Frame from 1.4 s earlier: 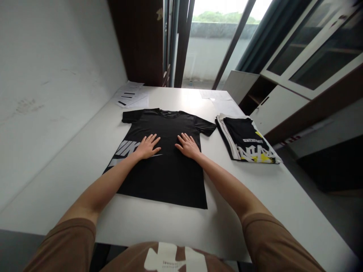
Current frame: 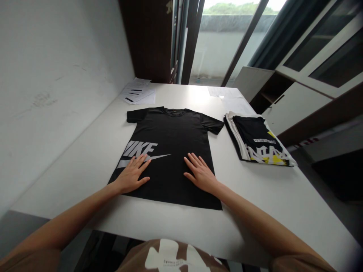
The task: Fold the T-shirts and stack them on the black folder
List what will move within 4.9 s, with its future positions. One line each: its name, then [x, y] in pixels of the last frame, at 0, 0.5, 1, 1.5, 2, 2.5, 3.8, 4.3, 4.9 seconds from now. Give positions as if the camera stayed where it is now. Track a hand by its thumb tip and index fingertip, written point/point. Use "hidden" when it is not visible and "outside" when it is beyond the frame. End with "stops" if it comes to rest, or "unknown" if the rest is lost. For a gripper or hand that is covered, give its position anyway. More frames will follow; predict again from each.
left hand: [149, 177]/[152, 160] [162, 142]/[161, 131] [146, 126]/[140, 120] [143, 123]/[138, 118] [168, 144]/[168, 134] [160, 143]/[158, 133] [189, 191]/[197, 173] [198, 203]/[208, 183] [219, 204]/[223, 205]

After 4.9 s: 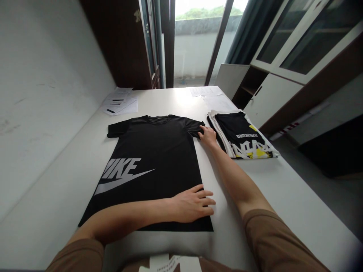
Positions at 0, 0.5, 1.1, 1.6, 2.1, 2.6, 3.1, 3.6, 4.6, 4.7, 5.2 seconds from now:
left hand: [206, 213]/[211, 213] [208, 220]/[210, 219] [204, 217]/[206, 215] [203, 215]/[210, 209] [198, 230]/[207, 211] [148, 159]/[148, 148] [136, 157]/[133, 147] [168, 157]/[166, 145] [135, 151]/[130, 143] [129, 150]/[123, 143] [150, 146]/[144, 137]
right hand: [199, 132]/[201, 126] [200, 131]/[204, 123] [200, 129]/[198, 126] [201, 127]/[203, 122] [202, 127]/[204, 122] [202, 127]/[202, 123] [181, 137]/[179, 129] [178, 143]/[176, 136] [181, 141]/[177, 135] [181, 141]/[177, 135] unknown

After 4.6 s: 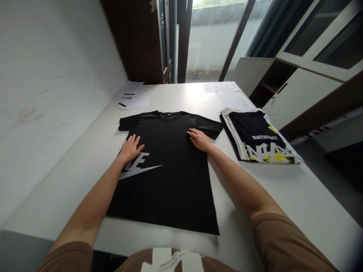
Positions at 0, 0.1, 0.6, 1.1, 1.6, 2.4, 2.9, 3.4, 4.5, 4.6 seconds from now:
left hand: [143, 146]/[139, 137] [138, 144]/[133, 137] [158, 141]/[153, 132] [142, 142]/[136, 135] [184, 160]/[182, 146] [144, 135]/[140, 129] [143, 140]/[140, 133] [144, 132]/[140, 127] [163, 128]/[159, 121] [162, 126]/[158, 120]

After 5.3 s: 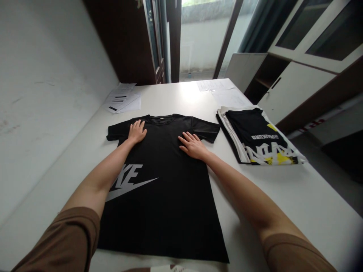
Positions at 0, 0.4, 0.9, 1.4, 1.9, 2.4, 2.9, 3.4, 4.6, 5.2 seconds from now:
black Nike T-shirt: [159, 166] [159, 166] [159, 166] [159, 166] [159, 168] [156, 171] [147, 173] [143, 172] [146, 170] [145, 170]
left hand: [146, 129]/[144, 122] [145, 124]/[140, 120] [190, 167]/[192, 153] [220, 243]/[231, 235] [219, 262]/[225, 264] [211, 256]/[208, 255] [182, 251]/[179, 250] [167, 243]/[167, 239] [176, 236]/[181, 222] [176, 243]/[187, 216]
right hand: [180, 146]/[179, 137] [180, 147]/[179, 137] [198, 132]/[199, 127] [211, 131]/[216, 126] [218, 125]/[218, 121] [210, 121]/[207, 118] [170, 111]/[167, 110] [148, 120]/[147, 121] [169, 126]/[167, 123] [156, 127]/[160, 124]

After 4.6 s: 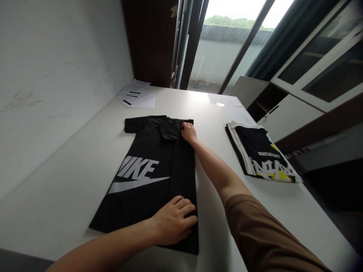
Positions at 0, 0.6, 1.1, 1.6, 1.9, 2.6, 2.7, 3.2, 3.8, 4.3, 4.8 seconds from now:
left hand: [192, 233]/[197, 221] [195, 240]/[204, 216] [194, 239]/[203, 219] [194, 239]/[202, 210] [195, 241]/[203, 212] [193, 232]/[200, 208] [191, 224]/[197, 202] [189, 220]/[195, 199] [190, 221]/[195, 198] [193, 226]/[194, 197] [146, 173]/[145, 163]
right hand: [184, 129]/[181, 126] [171, 128]/[175, 126] [172, 125]/[172, 126] [181, 126]/[183, 122] [181, 125]/[185, 120] [181, 129]/[185, 124] [179, 129]/[183, 124] [165, 137]/[164, 131] [165, 135]/[165, 127] [182, 127]/[187, 122] [172, 127]/[175, 123]

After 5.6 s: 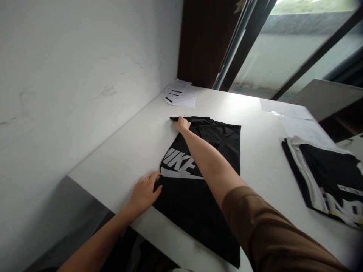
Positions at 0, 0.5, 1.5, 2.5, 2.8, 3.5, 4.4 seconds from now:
black Nike T-shirt: [201, 168] [211, 174] [220, 174] [216, 172] [219, 172] stops
left hand: [159, 185]/[162, 176] [173, 194]/[175, 167] [221, 238]/[236, 235] [215, 221]/[233, 199] [214, 221]/[233, 198] [216, 221]/[233, 199] [223, 239]/[235, 217]
right hand: [176, 120]/[177, 120] [209, 105]/[208, 103] [237, 133]/[237, 131] [227, 130]/[230, 127] [214, 129]/[217, 124] [217, 131]/[221, 126] [210, 133]/[215, 126]

